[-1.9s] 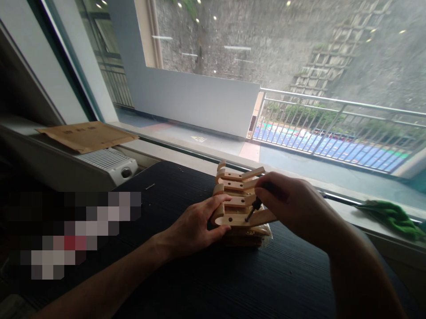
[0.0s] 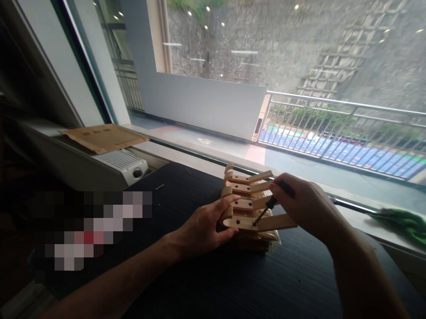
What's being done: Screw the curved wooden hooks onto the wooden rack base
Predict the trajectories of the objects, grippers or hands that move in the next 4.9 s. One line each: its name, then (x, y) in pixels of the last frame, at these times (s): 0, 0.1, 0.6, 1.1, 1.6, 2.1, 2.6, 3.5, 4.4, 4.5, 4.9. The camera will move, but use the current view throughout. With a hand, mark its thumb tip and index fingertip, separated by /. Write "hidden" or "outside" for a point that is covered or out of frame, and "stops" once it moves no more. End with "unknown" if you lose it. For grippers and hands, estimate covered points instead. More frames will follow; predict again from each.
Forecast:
black-handled screwdriver: (271, 202) (271, 203) (269, 205) (264, 208) (268, 203) (268, 204) (268, 207) (266, 206) (265, 208) (265, 208) (267, 202)
right hand: (271, 187)/(274, 194) (271, 188)/(274, 194) (267, 191)/(273, 200) (263, 200)/(264, 202) (267, 188)/(272, 194) (267, 190)/(265, 193) (267, 195)/(265, 194) (271, 196)/(265, 195) (264, 197)/(259, 198) (262, 195)/(259, 197) (266, 187)/(264, 189)

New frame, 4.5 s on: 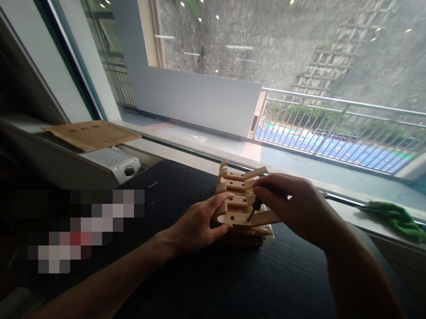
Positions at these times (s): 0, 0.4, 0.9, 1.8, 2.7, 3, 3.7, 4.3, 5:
black-handled screwdriver: (258, 203) (261, 198) (258, 202) (259, 202) (260, 198) (259, 199) (262, 200) (268, 192) (261, 196)
right hand: (255, 191)/(253, 192) (260, 182)/(257, 184) (258, 191)/(255, 190) (258, 192)/(253, 190) (261, 187)/(255, 186) (256, 187)/(258, 189) (260, 187)/(259, 191) (266, 177)/(268, 183) (259, 181)/(259, 186)

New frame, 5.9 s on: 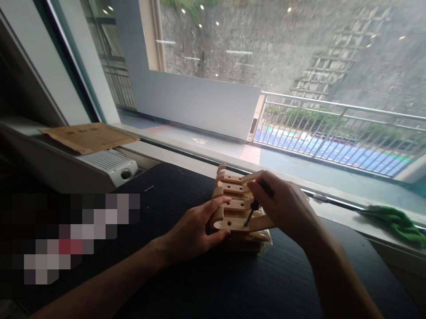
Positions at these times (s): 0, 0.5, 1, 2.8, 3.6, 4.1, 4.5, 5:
black-handled screwdriver: (255, 204) (257, 204) (257, 203) (256, 202) (265, 199) (264, 198) (264, 193) (260, 193)
left hand: (226, 231)/(232, 200) (226, 232)/(233, 200) (224, 231)/(230, 195) (221, 229)/(228, 195) (238, 208)/(234, 180) (264, 209)/(264, 183) (269, 201)/(278, 185) (266, 202)/(276, 186)
right hand: (252, 185)/(255, 192) (254, 185)/(259, 194) (260, 192)/(257, 198) (255, 187)/(249, 188) (268, 178)/(257, 189) (287, 175)/(281, 188) (280, 223)/(276, 229) (279, 225)/(275, 229)

